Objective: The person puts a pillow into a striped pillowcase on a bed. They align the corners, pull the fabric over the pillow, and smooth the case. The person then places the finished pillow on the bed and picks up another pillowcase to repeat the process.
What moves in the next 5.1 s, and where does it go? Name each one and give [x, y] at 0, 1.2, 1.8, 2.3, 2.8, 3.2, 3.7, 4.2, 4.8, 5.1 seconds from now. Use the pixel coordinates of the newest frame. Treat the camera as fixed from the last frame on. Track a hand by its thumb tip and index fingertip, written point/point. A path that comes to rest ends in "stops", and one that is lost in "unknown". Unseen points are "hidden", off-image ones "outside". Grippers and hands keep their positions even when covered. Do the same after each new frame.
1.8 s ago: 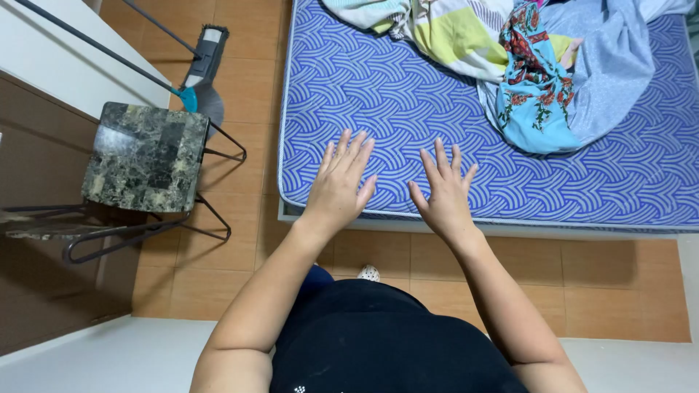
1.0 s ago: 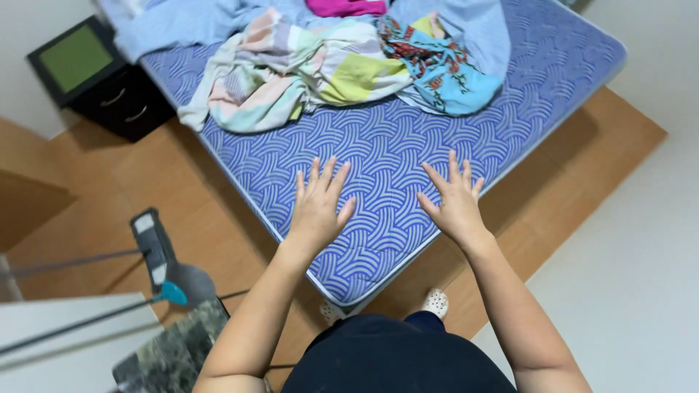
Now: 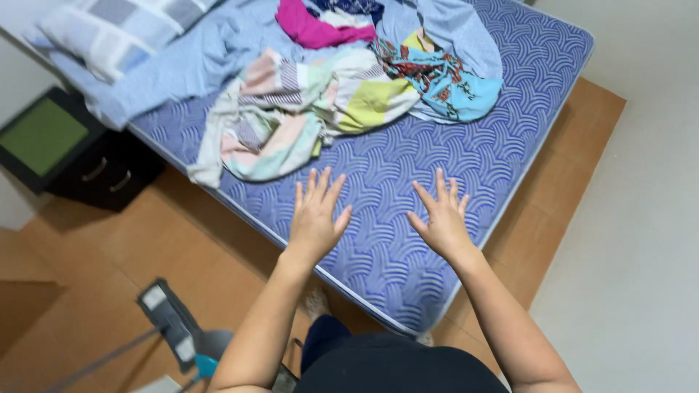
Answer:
left hand: [350, 209]/[342, 176] [224, 166]/[206, 139] [157, 139]/[144, 114] [51, 109]/[41, 87] [40, 55]/[35, 38] [50, 9]/outside [82, 8]/outside outside [126, 16]/[129, 13] [142, 25]/[141, 22]
right hand: [407, 218]/[413, 185] [276, 166]/[275, 132] [225, 146]/[222, 114] [137, 103]/[138, 75] [121, 60]/[121, 36] [123, 36]/[129, 16] [125, 46]/[140, 31] [135, 31]/[147, 18] [164, 40]/[178, 31] [181, 47]/[195, 42]

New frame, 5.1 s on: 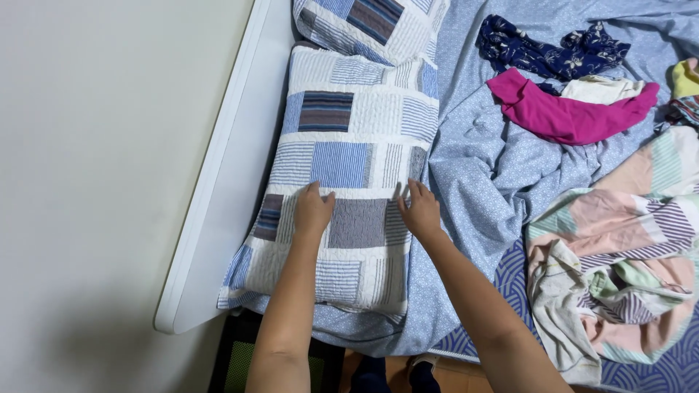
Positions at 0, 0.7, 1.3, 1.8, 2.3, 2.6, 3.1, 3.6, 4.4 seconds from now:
blue striped patchwork pillowcase: [344, 180] [345, 175] [404, 236] [376, 244] stops
left hand: [332, 193]/[314, 182] [338, 190]/[334, 191] [394, 236]/[387, 239] [462, 356]/outside outside outside outside outside outside
right hand: [399, 198]/[411, 179] [398, 190]/[405, 195] [471, 222]/[478, 228] outside outside outside outside outside outside

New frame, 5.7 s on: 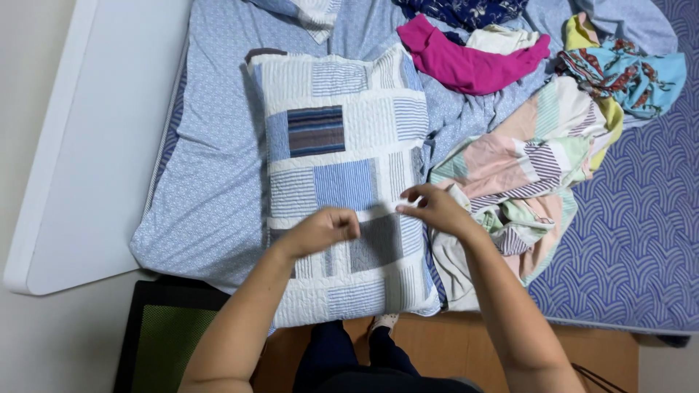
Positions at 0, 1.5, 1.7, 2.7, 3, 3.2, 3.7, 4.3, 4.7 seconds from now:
blue striped patchwork pillowcase: [347, 186] [468, 93] [469, 147] [355, 280] [315, 239] [339, 240] [445, 210] [453, 191] [449, 187]
white quilted pillow: hidden hidden hidden hidden hidden [349, 243] [399, 230] [375, 203] [380, 201]
left hand: [359, 234]/[353, 240] [337, 96]/[341, 92] [381, 139]/[364, 109] [254, 256]/[241, 228] [215, 227]/[201, 212] [187, 227]/[168, 213] [364, 172]/[361, 165] [352, 198]/[363, 194] [366, 205]/[375, 201]
right hand: [398, 210]/[405, 198] [520, 201]/[513, 199] [474, 234]/[474, 229] [424, 285]/[415, 241] [377, 225]/[369, 222] [420, 241]/[422, 253] [428, 221]/[430, 229] [399, 229]/[401, 225] [390, 232]/[389, 229]

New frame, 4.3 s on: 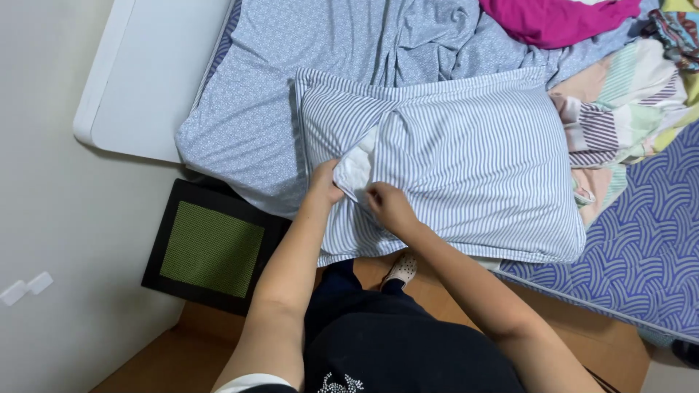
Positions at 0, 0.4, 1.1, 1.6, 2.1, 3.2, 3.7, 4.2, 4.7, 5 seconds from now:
blue striped patchwork pillowcase: [442, 169] [440, 164] [391, 159] [398, 169] [393, 179] [428, 156] [441, 173] [459, 204] [457, 225] [454, 235]
white quilted pillow: [356, 166] [363, 166] [314, 153] [320, 140] [330, 154] [465, 46] [489, 126] [518, 124] [499, 147] [582, 168]
left hand: [338, 159]/[350, 158] [344, 165]/[356, 164] [300, 167]/[296, 156] [298, 140]/[296, 137] [310, 126]/[309, 129] outside [542, 73]/[531, 76] [466, 104]/[486, 85] [404, 78]/[409, 57] [450, 82]/[439, 89]
right hand: [370, 194]/[374, 191] [370, 200]/[371, 198] [345, 148]/[342, 145] [334, 122]/[337, 119] [349, 143]/[358, 142] [604, 63]/[615, 100] [518, 130]/[535, 130] [571, 144]/[575, 145] [571, 184]/[584, 185] [484, 157]/[526, 127]

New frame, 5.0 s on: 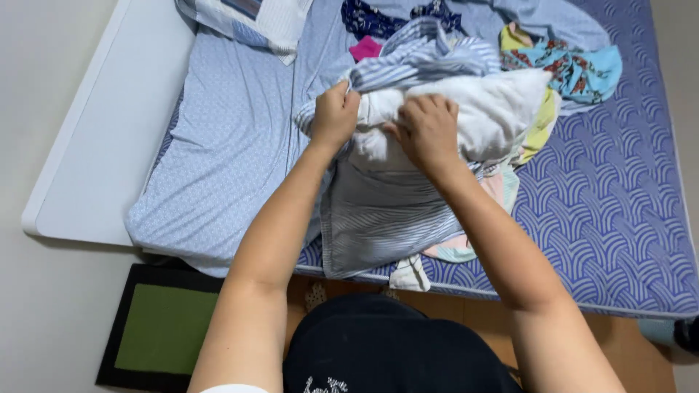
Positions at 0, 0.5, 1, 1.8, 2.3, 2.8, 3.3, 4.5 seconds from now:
blue striped patchwork pillowcase: [388, 213] [393, 216] [400, 202] [382, 156] [386, 168] [386, 174] [399, 179] [394, 171]
white quilted pillow: [453, 120] [434, 124] [409, 105] [372, 53] [370, 64] [385, 22] [388, 46] [425, 65]
left hand: [353, 91]/[349, 100] [339, 121]/[334, 104] [296, 117]/[307, 105] [372, 103]/[365, 81] [408, 134]/[412, 131] [381, 45]/[372, 58] [387, 58]/[384, 72] [373, 90]/[376, 88]
right hand: [381, 131]/[401, 99] [434, 148]/[440, 153] [484, 138]/[541, 106] [448, 77]/[444, 85] [425, 114]/[426, 107] [419, 113]/[414, 104] [428, 123]/[441, 91] [381, 85]/[389, 65]

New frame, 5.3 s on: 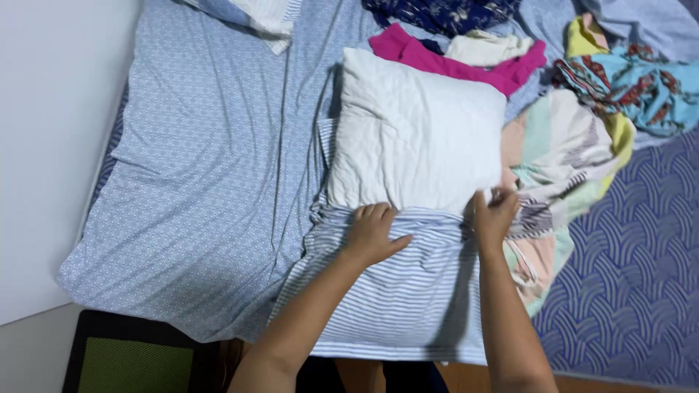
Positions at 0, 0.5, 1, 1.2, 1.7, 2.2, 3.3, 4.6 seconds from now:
blue striped patchwork pillowcase: [388, 284] [377, 283] [388, 281] [402, 287] [390, 268] [408, 272] [458, 256] [389, 302]
white quilted pillow: [417, 136] [420, 147] [401, 144] [402, 139] [346, 136] [356, 126] [376, 129] [384, 144]
left hand: [408, 230]/[392, 208] [456, 220]/[425, 220] [392, 156]/[391, 163] [378, 137]/[378, 141] [351, 182]/[343, 197] [426, 195]/[414, 191] [415, 115]/[415, 126] [329, 293]/[330, 284]
right hand: [479, 191]/[497, 193] [444, 245]/[440, 237] [445, 275]/[442, 263] [459, 287]/[448, 282] [457, 225]/[451, 222] [430, 225]/[455, 199] [406, 268]/[404, 253] [434, 193]/[446, 186]

